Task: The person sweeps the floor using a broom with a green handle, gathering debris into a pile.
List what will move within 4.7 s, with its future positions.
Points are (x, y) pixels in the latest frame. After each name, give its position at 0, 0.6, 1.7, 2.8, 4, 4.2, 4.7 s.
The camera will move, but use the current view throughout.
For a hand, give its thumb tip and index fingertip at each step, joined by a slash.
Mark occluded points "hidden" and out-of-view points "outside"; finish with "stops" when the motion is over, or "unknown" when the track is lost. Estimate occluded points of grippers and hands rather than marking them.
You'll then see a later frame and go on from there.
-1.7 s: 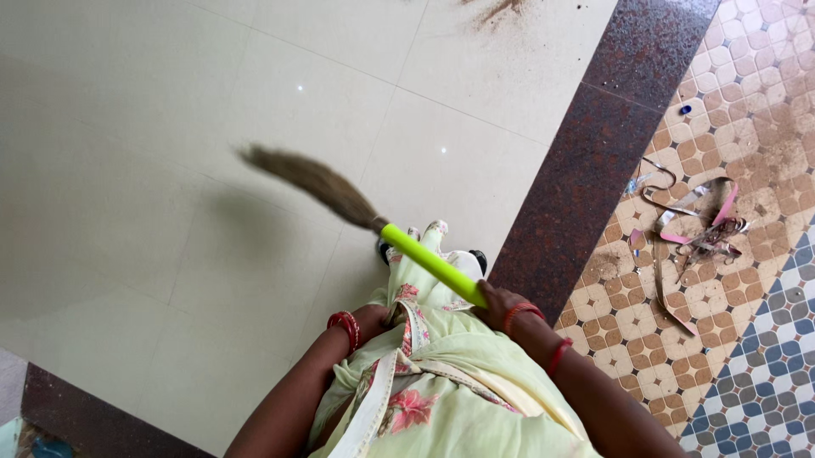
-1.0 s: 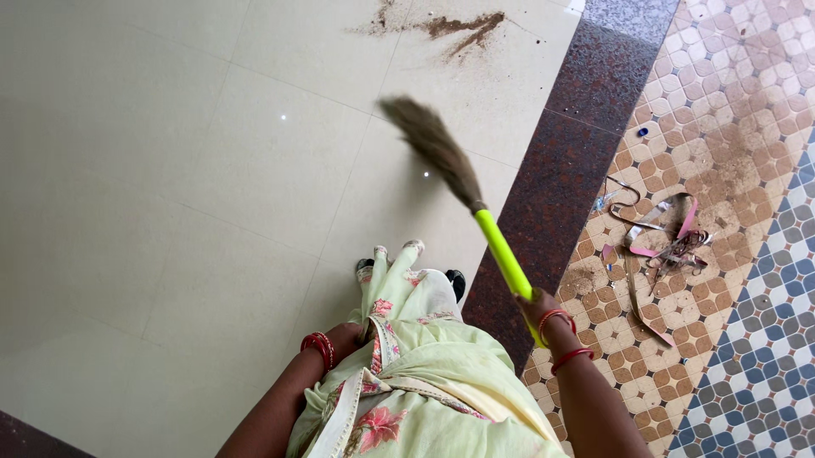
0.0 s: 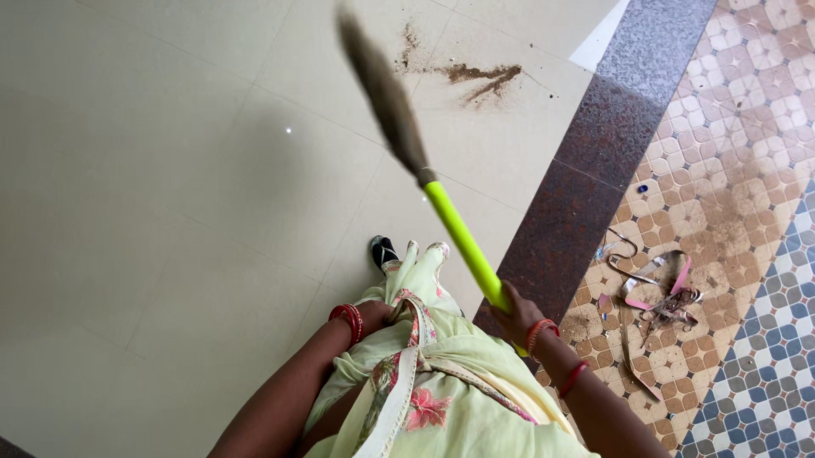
grass broom with green handle: (430, 187) (361, 224) (716, 143) (375, 103) (759, 69) (758, 29) outside
left hand: (395, 325)/(395, 325) (350, 291)/(348, 294) (429, 233)/(425, 237) (382, 186)/(377, 192) (466, 158)/(463, 162) (474, 158)/(470, 165) (469, 122)/(466, 127)
right hand: (491, 304)/(508, 279) (428, 258)/(439, 247) (686, 197)/(678, 213) (434, 138)/(443, 134) (733, 130)/(723, 147) (719, 114)/(716, 123) (550, 81)/(553, 71)

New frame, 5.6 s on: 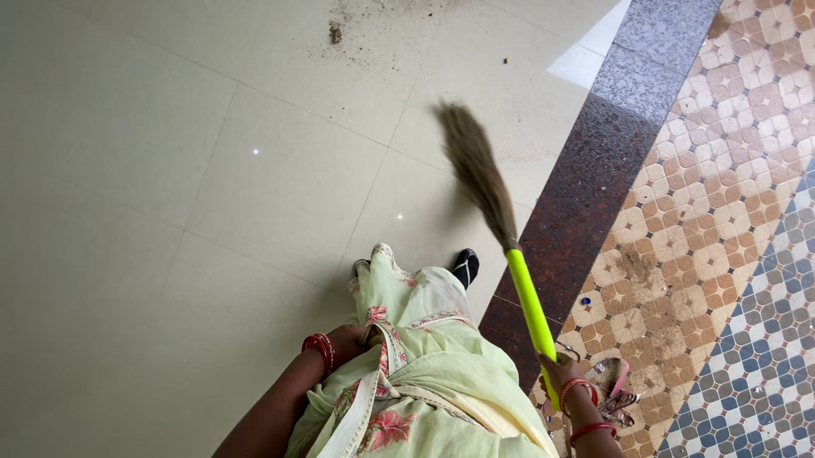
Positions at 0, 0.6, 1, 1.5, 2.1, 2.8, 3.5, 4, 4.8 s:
grass broom with green handle: (513, 253) (694, 235) (522, 125) (302, 205) (416, 162) (629, 194) (661, 88) (307, 53) (437, 78)
left hand: (376, 348)/(374, 346) (418, 327)/(415, 327) (421, 305)/(418, 304) (348, 285)/(347, 286) (362, 272)/(358, 274) (421, 252)/(417, 254) (418, 232)/(418, 233) (356, 212)/(355, 213) (350, 185)/(350, 189)
right hand: (534, 351)/(540, 359) (660, 300)/(653, 311) (556, 262)/(561, 254) (378, 241)/(388, 231) (478, 235)/(489, 242) (631, 272)/(627, 292) (632, 199)/(635, 201) (396, 139)/(406, 134) (483, 156)/(491, 174)

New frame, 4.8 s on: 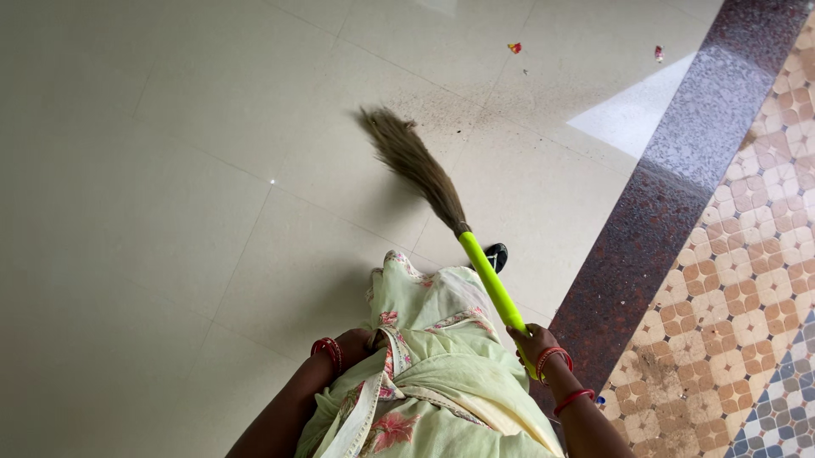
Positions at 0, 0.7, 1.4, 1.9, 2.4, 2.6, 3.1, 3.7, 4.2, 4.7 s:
grass broom with green handle: (465, 237) (686, 273) (704, 172) (379, 130) (355, 174) (369, 159) (581, 168) (793, 214) (607, 49) (419, 86)
red and yellow wrapper: (514, 48) (514, 48) (514, 48) (514, 48) (514, 48) (514, 48) (553, 12) (691, 129) (758, 186) (758, 186)
left hand: (379, 349)/(378, 348) (431, 306)/(430, 309) (455, 289)/(453, 288) (375, 247)/(393, 220) (268, 336)/(281, 299) (234, 361)/(252, 348) (380, 300)/(409, 272) (441, 323)/(458, 261) (453, 232)/(473, 213) (492, 119)/(495, 117)
right hand: (508, 327)/(515, 338) (669, 351)/(659, 370) (670, 293)/(675, 290) (447, 216)/(456, 204) (413, 217)/(430, 201) (427, 200)/(431, 195) (602, 244)/(605, 266) (765, 249)/(754, 265) (619, 176)/(626, 182) (481, 134)/(490, 131)

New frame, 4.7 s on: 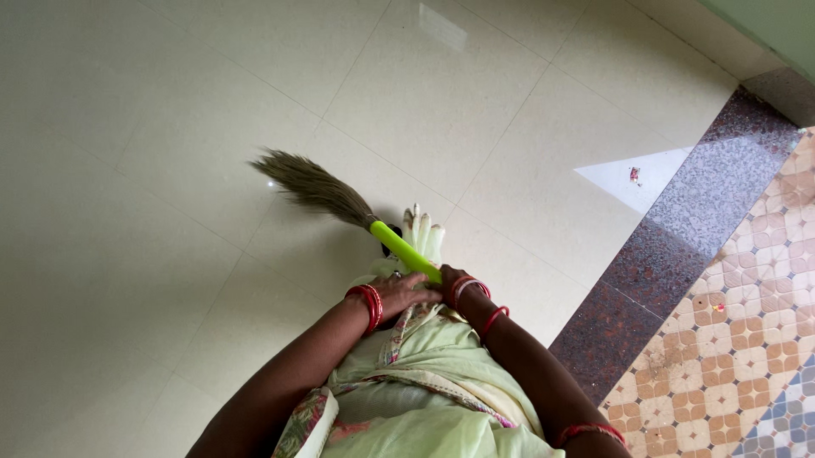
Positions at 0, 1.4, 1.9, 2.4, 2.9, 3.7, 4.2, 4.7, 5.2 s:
grass broom with green handle: (377, 226) (383, 185) (347, 208) (507, 162) (659, 188) (343, 42) outside (573, 25) (655, 67)
left hand: (427, 304)/(435, 291) (388, 308)/(406, 303) (363, 298)/(376, 286) (381, 253)/(391, 251) (416, 200)/(415, 216) (342, 99)/(362, 102) (346, 63)/(366, 74) (398, 30)/(384, 61) (439, 28)/(420, 59)
right hand: (428, 285)/(440, 277) (451, 289)/(462, 264) (415, 259)/(424, 248) (513, 247)/(518, 256) (611, 247)/(612, 266) (384, 87)/(397, 86) (463, 64)/(482, 70) (550, 97)/(559, 121) (582, 137)/(598, 162)

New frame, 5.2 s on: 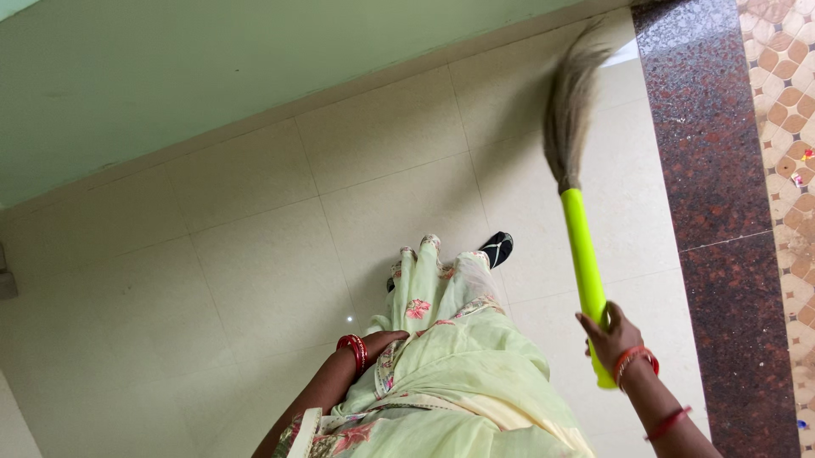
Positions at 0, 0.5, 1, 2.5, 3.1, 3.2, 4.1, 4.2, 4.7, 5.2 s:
grass broom with green handle: (570, 195) (457, 281) (648, 234) (633, 138) outside outside outside outside (769, 304) (727, 214)
left hand: (406, 334)/(410, 345) (436, 314)/(432, 329) (483, 280)/(471, 292) (580, 157)/(552, 179) (671, 145)/(622, 168) (692, 144)/(643, 168) (744, 99)/(730, 112) (772, 82)/(761, 96) (767, 48)/(751, 73) (781, 26)/(759, 60)
right hand: (577, 319)/(605, 306) (527, 316)/(525, 305) (645, 329)/(658, 337) (685, 217)/(696, 214) outside outside outside/(800, 345) outside/(814, 316) (686, 237)/(660, 238) (710, 201)/(704, 192)

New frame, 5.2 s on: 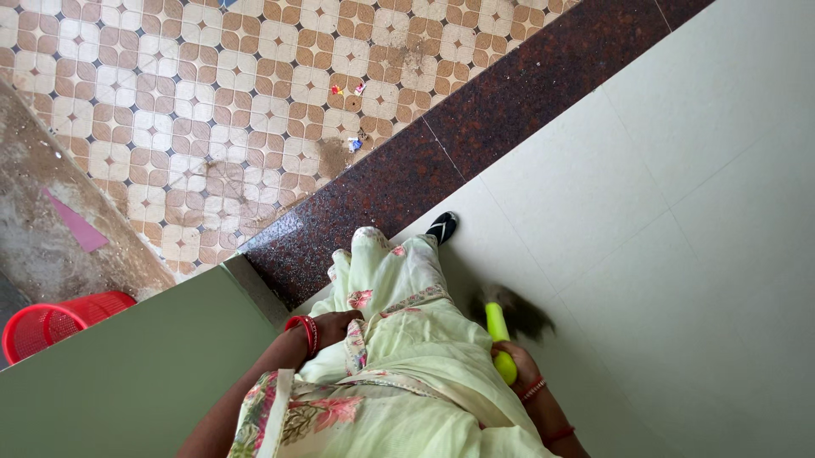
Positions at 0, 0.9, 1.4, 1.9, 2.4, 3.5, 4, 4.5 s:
grass broom with green handle: (494, 310) (630, 140) (591, 186) (554, 73) (668, 141) outside (739, 158) outside
left hand: (343, 329)/(362, 317) (385, 274)/(416, 246) (402, 275)/(431, 245) (414, 237)/(440, 221) (425, 144)/(447, 145) (490, 69)/(502, 76) (536, 45)/(541, 56) (566, 32)/(567, 43)
right hand: (495, 340)/(488, 344) (591, 255)/(595, 248) (556, 247)/(558, 250) (571, 192)/(571, 184) (592, 205)/(592, 212) (667, 110)/(669, 109) (688, 177)/(684, 189) (656, 76)/(650, 83)

